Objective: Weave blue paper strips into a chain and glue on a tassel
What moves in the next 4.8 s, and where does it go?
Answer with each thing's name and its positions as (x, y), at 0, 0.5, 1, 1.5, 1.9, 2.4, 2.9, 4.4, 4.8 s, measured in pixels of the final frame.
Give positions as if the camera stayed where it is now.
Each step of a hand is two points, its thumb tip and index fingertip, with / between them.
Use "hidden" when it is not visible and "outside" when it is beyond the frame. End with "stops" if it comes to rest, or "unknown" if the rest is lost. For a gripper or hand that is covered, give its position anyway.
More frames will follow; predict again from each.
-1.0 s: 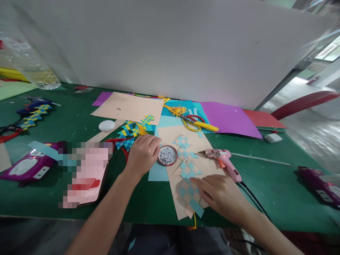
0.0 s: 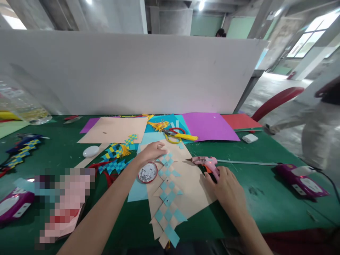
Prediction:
blue and peach woven paper chain with tassel: (167, 195) (169, 198) (168, 189) (166, 185) (159, 181) (157, 180) (159, 181) (157, 171) (162, 166)
left hand: (169, 152)/(165, 148) (175, 152)/(165, 157) (162, 149)/(164, 154) (163, 163)/(159, 167) (156, 159)/(154, 163) (152, 158)/(153, 162) (152, 159)/(152, 162) (152, 164)/(147, 143) (156, 170)/(151, 145)
right hand: (207, 174)/(216, 172) (207, 175)/(210, 167) (177, 175)/(180, 188) (177, 174)/(181, 185) (199, 198)/(205, 209) (186, 184)/(185, 187) (160, 184)/(163, 174) (212, 172)/(208, 165) (173, 151)/(167, 147)

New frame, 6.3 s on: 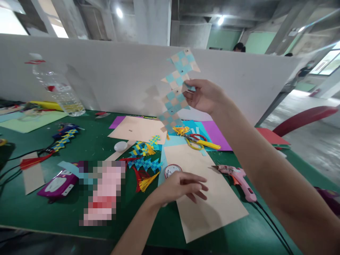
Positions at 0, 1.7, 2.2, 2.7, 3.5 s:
blue and peach woven paper chain with tassel: (177, 91) (151, 161) (149, 157) stops
pink glue gun: (237, 176) (237, 176) (237, 176) (237, 176) (239, 168)
left hand: (203, 189)/(208, 185) (152, 211)/(154, 195) (155, 204)/(150, 183) (152, 198)/(148, 178) (210, 243)/(208, 213)
right hand: (186, 84)/(188, 83) (207, 124)/(195, 121) unknown

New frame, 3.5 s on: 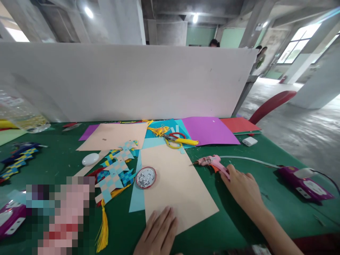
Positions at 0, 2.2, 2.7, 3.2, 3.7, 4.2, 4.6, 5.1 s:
pink glue gun: (214, 163) (211, 159) (207, 156) (217, 158) (231, 157) (234, 157) stops
peach paper sheet: (175, 186) (175, 186) (175, 186) (175, 186) (175, 186) (175, 186) (165, 184) (162, 185)
right hand: (223, 172)/(229, 176) (220, 167)/(228, 170) (218, 165)/(222, 167) (225, 166)/(231, 170) (236, 164)/(243, 168) (207, 194)/(203, 181) (178, 225)/(169, 202) (176, 155)/(172, 151)

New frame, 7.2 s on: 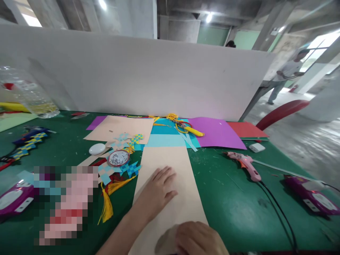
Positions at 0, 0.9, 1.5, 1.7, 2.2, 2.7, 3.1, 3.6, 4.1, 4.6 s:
peach paper sheet: (168, 193) (170, 190) (164, 188) (165, 188) (166, 192) stops
yellow utility knife: (193, 130) (189, 129) (200, 166) (200, 200) (203, 193) (201, 197) (204, 194) (213, 188) (229, 189) (234, 193)
left hand: (175, 191)/(177, 174) (173, 193)/(177, 176) (169, 187)/(171, 172) (170, 187)/(171, 171) (171, 187)/(171, 172) (171, 187)/(171, 171) (170, 187)/(171, 171) (171, 187)/(172, 171) (172, 192)/(174, 175) (172, 198)/(175, 179)
right hand: (187, 236)/(180, 236) (189, 133)/(191, 129) (202, 171)/(198, 158) (205, 207)/(194, 190) (206, 201)/(197, 185) (206, 202)/(196, 186) (206, 202)/(197, 186) (214, 196)/(208, 181) (230, 195)/(227, 180) (193, 191)/(189, 176)

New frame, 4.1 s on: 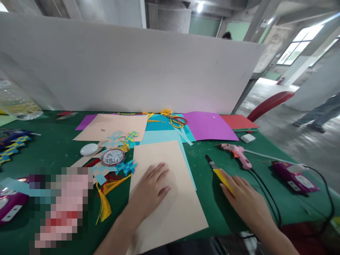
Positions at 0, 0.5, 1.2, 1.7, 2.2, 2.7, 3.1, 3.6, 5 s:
right hand: (224, 184)/(221, 170) (190, 184)/(185, 170) (189, 180)/(184, 170) (188, 181)/(185, 169) (188, 180)/(186, 167) (190, 170)/(188, 172) (188, 171)/(186, 174) (190, 162)/(190, 165) (192, 161)/(191, 163)

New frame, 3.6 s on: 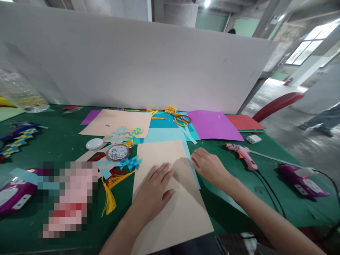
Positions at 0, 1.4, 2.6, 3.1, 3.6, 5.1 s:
right hand: (195, 160)/(194, 163) (197, 159)/(196, 161) (193, 172)/(189, 169) (194, 171)/(189, 168) (194, 172)/(189, 170) (194, 161)/(193, 165)

